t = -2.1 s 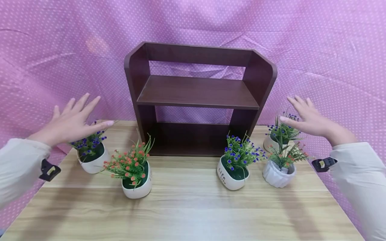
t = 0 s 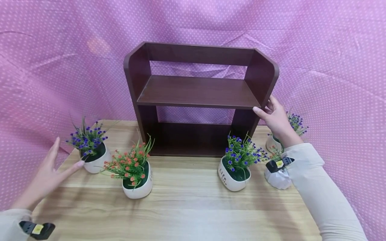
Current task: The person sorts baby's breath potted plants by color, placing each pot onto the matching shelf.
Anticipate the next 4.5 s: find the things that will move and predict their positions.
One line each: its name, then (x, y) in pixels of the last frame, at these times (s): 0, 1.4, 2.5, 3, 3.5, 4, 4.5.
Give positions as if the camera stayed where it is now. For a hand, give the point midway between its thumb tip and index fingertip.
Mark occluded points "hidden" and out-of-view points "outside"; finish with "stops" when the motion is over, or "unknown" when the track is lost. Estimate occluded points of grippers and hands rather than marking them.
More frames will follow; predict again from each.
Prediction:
purple baby's breath plant in white pot: (92, 151) (93, 149) (87, 152) (87, 152) (83, 153) (70, 151) (56, 140)
left hand: (67, 150) (92, 153) (89, 156) (86, 156) (83, 157) (72, 156) (60, 149)

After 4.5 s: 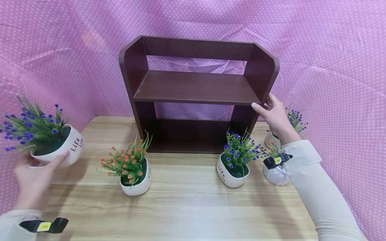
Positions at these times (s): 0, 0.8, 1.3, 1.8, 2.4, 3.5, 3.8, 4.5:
purple baby's breath plant in white pot: (49, 139) (52, 113) (84, 99) (108, 80) (130, 47) (162, 60) (163, 62) (163, 63)
left hand: (54, 147) (57, 126) (88, 118) (109, 96) (131, 63) (159, 67) (160, 70) (155, 73)

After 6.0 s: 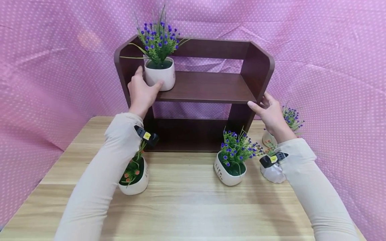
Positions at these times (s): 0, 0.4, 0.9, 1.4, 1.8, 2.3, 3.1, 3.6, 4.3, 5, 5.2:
left hand: (149, 73) (148, 76) (141, 83) (127, 97) (109, 105) (85, 121) (71, 151) (92, 173) (123, 179) (126, 177) (123, 177)

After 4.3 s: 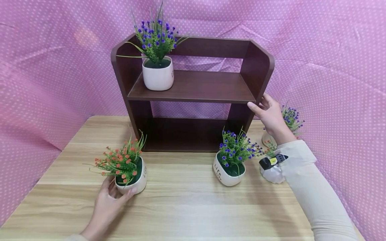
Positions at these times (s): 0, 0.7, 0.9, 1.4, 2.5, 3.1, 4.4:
orange baby's breath plant in white pot: (127, 169) (127, 169) (126, 170) (125, 170) (133, 173) (157, 163) (162, 127)
left hand: (121, 180) (124, 179) (121, 178) (125, 178) (128, 180) (150, 171) (159, 133)

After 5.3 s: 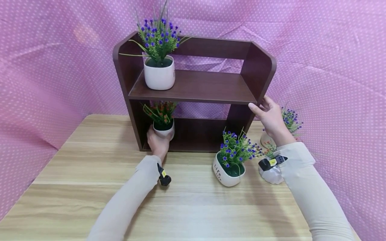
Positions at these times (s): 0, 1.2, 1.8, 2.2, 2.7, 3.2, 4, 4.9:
left hand: (160, 128) (160, 129) (160, 131) (158, 135) (154, 139) (137, 136) (116, 94) (124, 81)

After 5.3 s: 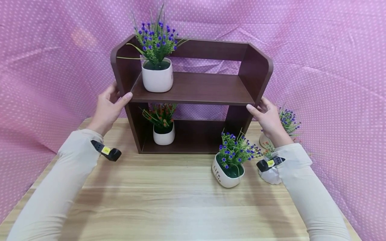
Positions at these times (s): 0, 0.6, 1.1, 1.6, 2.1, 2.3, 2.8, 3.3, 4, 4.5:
right hand: (248, 99) (248, 99) (251, 102) (256, 114) (262, 132) (261, 141) (259, 167) (245, 176) (234, 172) (234, 172)

